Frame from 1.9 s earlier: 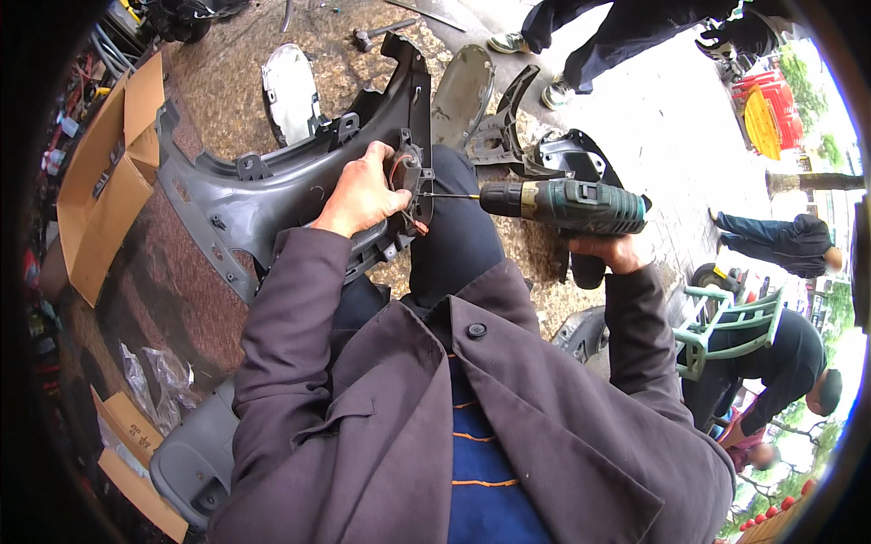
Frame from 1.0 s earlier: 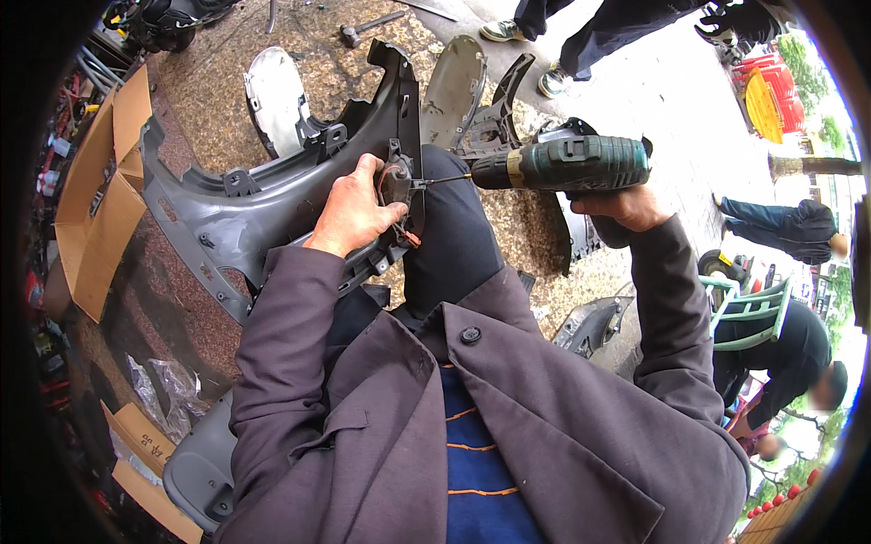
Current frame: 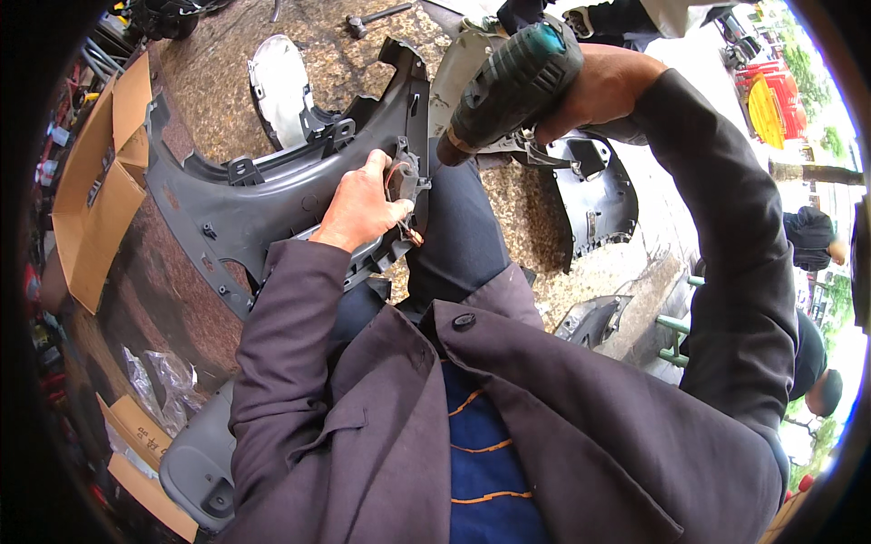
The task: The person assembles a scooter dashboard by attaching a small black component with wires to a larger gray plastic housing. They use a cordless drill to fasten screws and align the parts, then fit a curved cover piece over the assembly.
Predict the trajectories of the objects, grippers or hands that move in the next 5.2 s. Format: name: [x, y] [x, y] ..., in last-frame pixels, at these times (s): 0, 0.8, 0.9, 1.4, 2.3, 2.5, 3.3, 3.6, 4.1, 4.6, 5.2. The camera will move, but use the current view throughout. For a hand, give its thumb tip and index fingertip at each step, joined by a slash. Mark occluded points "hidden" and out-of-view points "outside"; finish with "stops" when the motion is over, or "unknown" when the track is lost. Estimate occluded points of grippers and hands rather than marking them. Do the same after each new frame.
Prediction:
green cordless drill: [514, 84] [516, 102] [522, 109] [519, 101] [549, 166] [553, 167] [561, 168] [564, 165] [556, 168] [584, 188] [585, 233]
left hand: [406, 204]/[387, 173] [402, 206]/[382, 176] [401, 206]/[381, 176] [400, 206]/[380, 176] [358, 159]/[362, 139] [359, 161]/[365, 143] [363, 140]/[371, 146] [359, 137]/[375, 144] [359, 134]/[379, 143] [382, 152]/[389, 152] [408, 221]/[419, 204]
right hand: [548, 144]/[519, 116] [544, 144]/[516, 113] [546, 145]/[518, 114] [544, 145]/[520, 117] [542, 217]/[537, 168] [546, 215]/[543, 166] [547, 216]/[547, 167] [551, 214]/[549, 167] [541, 219]/[541, 175] [577, 234]/[580, 192] [581, 278]/[580, 234]

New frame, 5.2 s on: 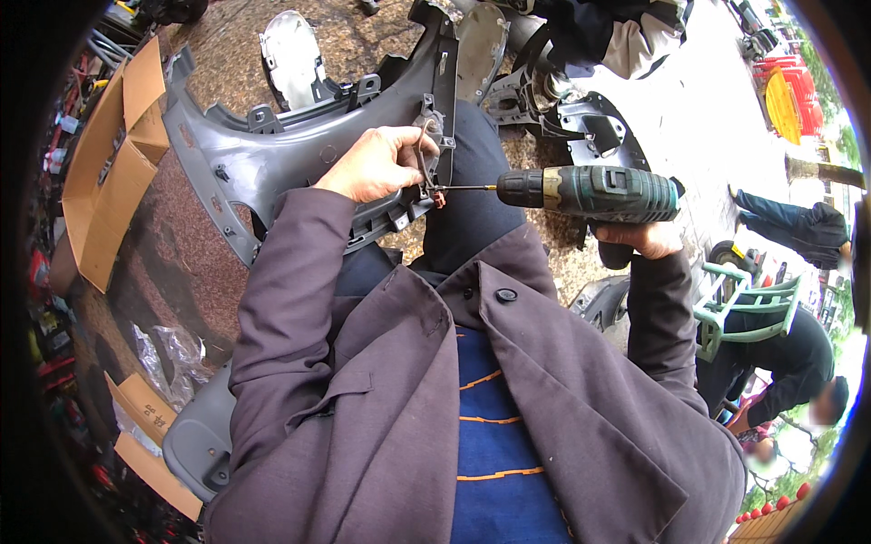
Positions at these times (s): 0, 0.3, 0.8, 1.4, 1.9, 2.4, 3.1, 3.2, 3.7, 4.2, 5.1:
green cordless drill: [599, 193] [587, 192] [570, 184] [529, 115] [522, 121] [514, 124] [506, 152] [505, 152] [505, 151] [502, 155] [558, 72]
left hand: [419, 178]/[430, 161] [428, 175]/[422, 161] [428, 170]/[419, 159] [421, 172]/[410, 145] [416, 171]/[409, 143] [413, 170]/[406, 145] [410, 172]/[402, 149] [410, 172]/[400, 149] [412, 172]/[399, 151] [420, 173]/[401, 146] [424, 171]/[400, 128]
right hand: [596, 239]/[594, 194] [586, 231]/[582, 198] [571, 226]/[565, 186] [549, 166]/[526, 132] [543, 168]/[523, 139] [534, 168]/[514, 139] [538, 170]/[501, 128] [536, 169]/[502, 130] [528, 168]/[505, 130] [526, 179]/[517, 145] [566, 116]/[552, 79]

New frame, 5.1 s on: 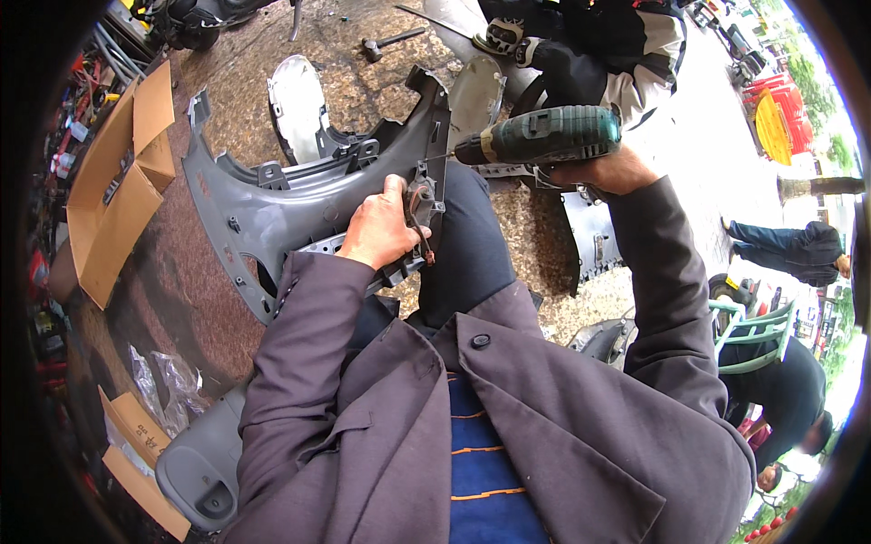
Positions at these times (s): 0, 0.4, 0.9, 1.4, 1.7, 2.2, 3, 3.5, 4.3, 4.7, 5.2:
green cordless drill: [547, 136] [551, 135] [522, 83] [504, 81] [548, 88] [550, 146] [548, 143] [528, 133] [542, 138] [542, 138] [586, 116]
large gray plastic housing: [306, 211] [308, 209] [309, 207] [307, 208] [306, 209] [306, 209] [305, 211] [303, 212] [299, 210] [298, 211] [278, 206]
left hand: [420, 231]/[398, 189] [425, 232]/[407, 184] [421, 234]/[407, 188] [418, 236]/[404, 193] [420, 234]/[406, 188] [424, 233]/[407, 190] [423, 234]/[407, 191] [418, 234]/[406, 192] [419, 232]/[406, 188] [415, 228]/[405, 184] [385, 204]/[367, 165]
right hand: [554, 180]/[541, 143] [555, 183]/[542, 141] [543, 129]/[525, 112] [532, 120]/[513, 100] [570, 142]/[551, 110] [570, 192]/[551, 159] [567, 190]/[547, 157] [552, 178]/[530, 149] [564, 183]/[541, 149] [563, 175]/[545, 135] [585, 141]/[585, 114]

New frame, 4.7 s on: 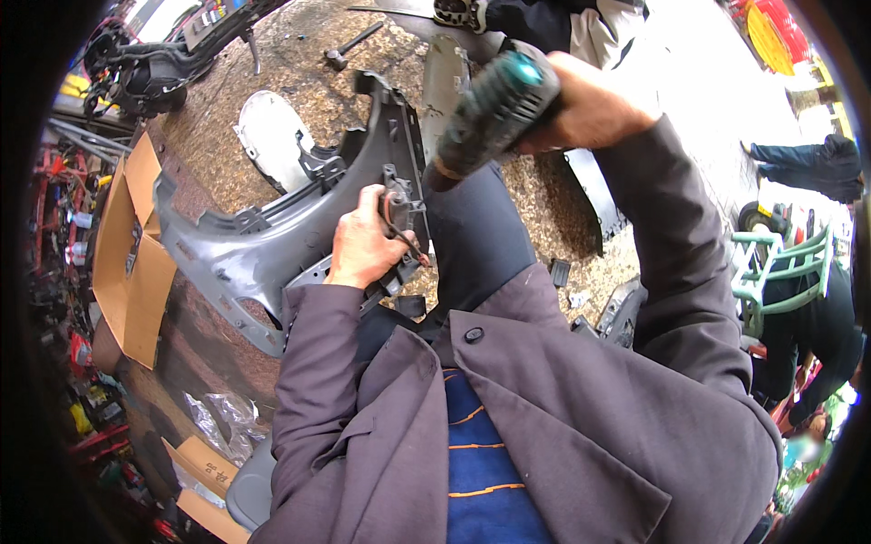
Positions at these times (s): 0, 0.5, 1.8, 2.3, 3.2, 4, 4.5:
green cordless drill: [493, 112] [550, 69] hidden hidden hidden hidden hidden
large gray plastic housing: [286, 248] [264, 250] [271, 242] [260, 246] [260, 217] [280, 258] [373, 226]
small black component with wires: hidden hidden hidden hidden [405, 192] hidden [137, 219]
left hand: [404, 233]/[381, 192] [367, 218]/[339, 185] [352, 188]/[319, 158] [344, 204]/[303, 177] [355, 225]/[304, 194] [386, 208]/[345, 159] [486, 252]/[474, 213]
right hand: [529, 146]/[495, 107] [557, 97]/[548, 67] [550, 284]/[549, 288] [469, 116]/[471, 108] [412, 191]/[414, 193] unknown

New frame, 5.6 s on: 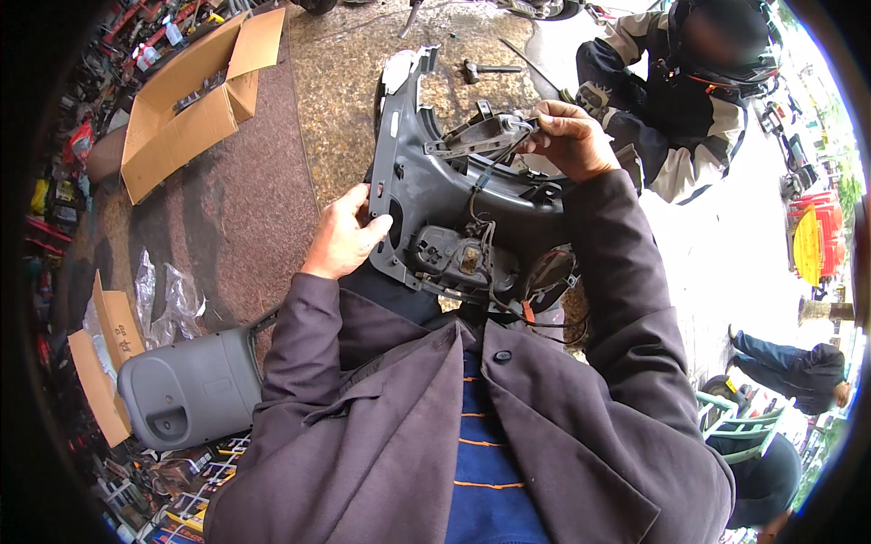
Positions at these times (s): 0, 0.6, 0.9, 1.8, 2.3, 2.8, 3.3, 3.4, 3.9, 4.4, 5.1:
large gray plastic housing: [456, 211] [452, 220] [441, 214] [456, 222] [450, 222] [450, 216] [470, 210] [470, 209] [467, 215] [466, 212] [435, 189]
small black component with wires: [483, 137] [404, 202] [396, 199] [395, 202] [390, 198] [385, 190] [386, 190] [385, 187] [384, 187] [385, 186] [397, 161]
left hand: [384, 216]/[385, 198] [372, 211]/[377, 185] [372, 212]/[377, 188] [390, 220]/[382, 195] [384, 230]/[379, 204] [396, 227]/[379, 200] [398, 228]/[375, 205] [398, 230]/[374, 206] [393, 233]/[372, 208] [390, 234]/[373, 212] [376, 223]/[353, 201]
right hand: [542, 116]/[544, 127] [430, 164]/[426, 168] [403, 154]/[391, 155] [391, 187]/[407, 149] [377, 185]/[401, 148] [379, 203]/[401, 146] [384, 211]/[399, 146] [383, 212]/[399, 148] [386, 212]/[382, 145] [384, 203]/[390, 137] [394, 187]/[422, 103]

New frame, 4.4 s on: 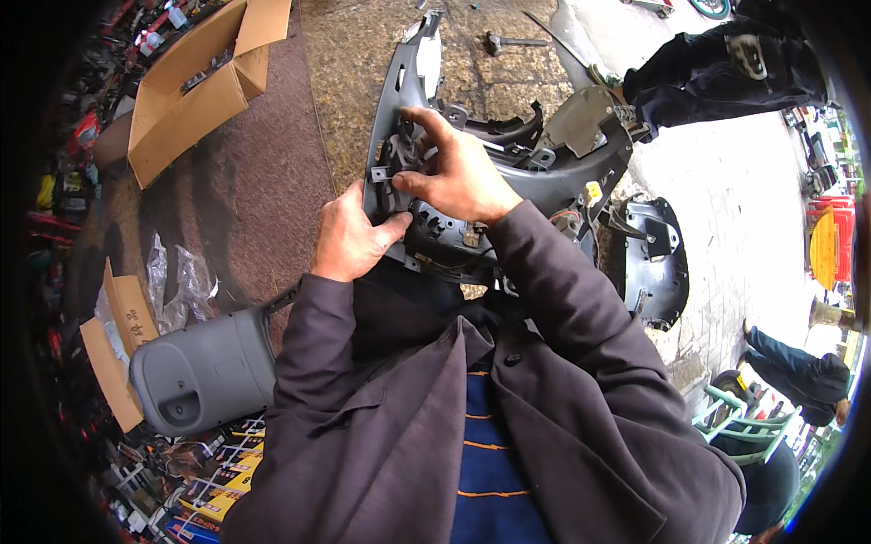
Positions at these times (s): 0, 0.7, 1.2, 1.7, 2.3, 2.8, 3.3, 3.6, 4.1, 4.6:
large gray plastic housing: [490, 193] [457, 169] [583, 118] [652, 149] [472, 154] [468, 200] [487, 184] [504, 198] [479, 202] [474, 207]
small black component with wires: [400, 163] [413, 137] hidden hidden [443, 145] [368, 198] [367, 194] [377, 187] [349, 203] [359, 208]
left hand: [406, 216]/[387, 192] [389, 207]/[363, 182] [613, 342]/[615, 218] [657, 322]/[644, 185] [423, 223]/[434, 158] [382, 240]/[377, 203] [387, 225]/[373, 197] [383, 230]/[378, 188] [370, 254]/[361, 222] [379, 266]/[365, 233]
right hand: [399, 182]/[405, 109] [409, 167]/[441, 72] [676, 178]/[637, 95] [764, 203]/[715, 131] [408, 167]/[466, 91] [390, 230]/[382, 135] [385, 222]/[373, 137] [393, 225]/[406, 140] [367, 225]/[379, 171] [379, 226]/[382, 153]

